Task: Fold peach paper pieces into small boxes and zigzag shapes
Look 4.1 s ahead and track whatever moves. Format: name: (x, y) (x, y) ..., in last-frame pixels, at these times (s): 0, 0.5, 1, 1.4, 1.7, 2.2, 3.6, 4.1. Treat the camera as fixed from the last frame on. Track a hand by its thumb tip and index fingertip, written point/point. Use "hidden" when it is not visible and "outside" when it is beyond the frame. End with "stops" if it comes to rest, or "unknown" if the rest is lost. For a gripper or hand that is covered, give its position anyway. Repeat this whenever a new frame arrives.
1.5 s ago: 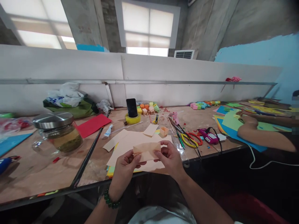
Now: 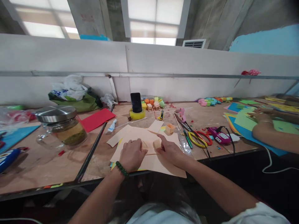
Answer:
folded peach paper piece: (151, 147) (152, 147) (151, 146) (152, 147) (152, 147) (151, 148) (155, 168) (154, 171)
left hand: (144, 148)/(141, 146) (147, 158)/(149, 158) (145, 158)/(145, 161) (139, 161)/(145, 159) (143, 160)/(145, 161) (140, 158)/(142, 157) (153, 162)/(153, 174) (153, 162)/(151, 171)
right hand: (160, 148)/(156, 136) (161, 157)/(158, 157) (161, 158)/(157, 157) (169, 156)/(163, 156) (167, 154)/(163, 155) (163, 155)/(160, 157) (152, 168)/(153, 150) (151, 172)/(150, 155)

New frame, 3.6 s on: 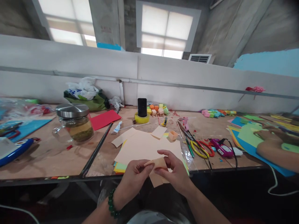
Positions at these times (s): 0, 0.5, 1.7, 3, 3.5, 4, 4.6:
folded peach paper piece: (158, 170) (157, 173) (156, 155) (156, 153) (154, 150) (152, 149) (154, 144)
left hand: (157, 163)/(156, 176) (157, 163)/(154, 173) (142, 153)/(149, 150) (150, 166)/(153, 157) (147, 160)/(149, 147) (154, 156)/(143, 138) (151, 148)/(153, 147)
right hand: (155, 170)/(157, 154) (153, 174)/(154, 157) (155, 154)/(147, 143) (172, 163)/(166, 165) (160, 149)/(164, 151) (159, 161)/(158, 147) (166, 145)/(166, 130)

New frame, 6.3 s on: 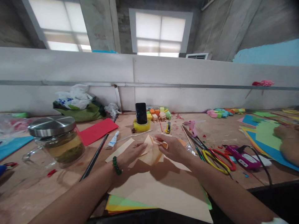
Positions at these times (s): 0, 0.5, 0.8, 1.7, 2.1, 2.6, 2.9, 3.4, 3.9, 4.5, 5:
folded peach paper piece: (151, 151) (152, 139) (151, 152) (150, 165) (151, 163) (149, 167) (150, 166) (151, 168) (155, 164) stops
left hand: (151, 145)/(148, 154) (150, 143)/(151, 142) (153, 151)/(153, 144) (149, 158)/(143, 160) (145, 161)/(145, 161) (152, 157)/(140, 160) (149, 154)/(138, 156) (147, 153)/(149, 159) (148, 153)/(145, 159) (149, 157)/(149, 160) (148, 155)/(149, 161)
right hand: (160, 144)/(153, 138) (161, 135)/(163, 128) (155, 146)/(154, 141) (154, 154)/(157, 154) (154, 153)/(159, 154) (153, 155)/(153, 156) (157, 151)/(155, 154) (155, 150)/(151, 138) (157, 152)/(151, 140) (156, 149)/(151, 140) (153, 151)/(150, 140)

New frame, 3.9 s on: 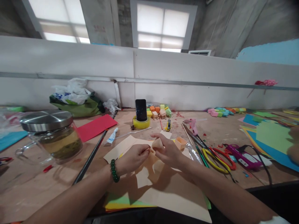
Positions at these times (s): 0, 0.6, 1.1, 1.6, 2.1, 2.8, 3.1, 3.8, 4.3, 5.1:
folded peach paper piece: (154, 162) (154, 162) (153, 162) (150, 146) (150, 146) (150, 158) (148, 150) (152, 157) (150, 156) (151, 159)
left hand: (148, 151)/(144, 157) (148, 155)/(149, 158) (148, 153)/(148, 158) (145, 142)/(144, 149) (147, 144)/(149, 146) (149, 145)/(149, 150) (147, 142)/(146, 146) (144, 153)/(148, 155) (148, 147)/(151, 150) (150, 146)/(152, 148)
right hand: (157, 150)/(150, 138) (155, 147)/(150, 137) (153, 149)/(150, 138) (152, 143)/(154, 143) (158, 142)/(156, 142) (151, 147)/(152, 145) (157, 145)/(155, 145) (154, 149)/(152, 146) (152, 151)/(152, 151) (152, 150)/(151, 146)

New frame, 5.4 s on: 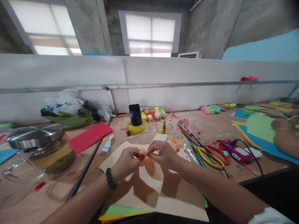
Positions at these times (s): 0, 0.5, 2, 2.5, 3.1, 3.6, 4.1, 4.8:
folded peach paper piece: (149, 163) (150, 168) (145, 163) (145, 157) (141, 139) (142, 154) (144, 151) (143, 149)
left hand: (145, 155)/(145, 162) (140, 161)/(140, 170) unknown
right hand: (149, 153)/(147, 156) (146, 156)/(147, 157) (147, 149)/(147, 150) (150, 149)/(149, 150) (142, 146)/(142, 146) (146, 148)/(147, 146) (147, 151)/(150, 153) (147, 142)/(154, 148)

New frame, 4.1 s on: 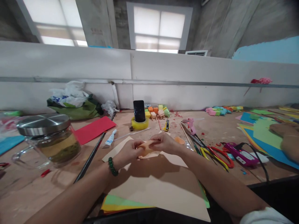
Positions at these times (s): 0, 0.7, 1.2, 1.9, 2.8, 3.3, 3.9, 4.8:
left hand: (147, 150)/(149, 150) (142, 135)/(148, 138) (145, 145)/(150, 143) (145, 145)/(147, 150) (148, 147)/(151, 149) (141, 145)/(137, 123) (139, 143)/(147, 132) (137, 145)/(138, 152)
right hand: (151, 148)/(154, 149) (151, 138)/(158, 145) (151, 143)/(151, 146) (151, 142)/(149, 145) (154, 145)/(161, 146) (159, 139)/(154, 144) (159, 140)/(154, 144) (158, 142)/(154, 144)

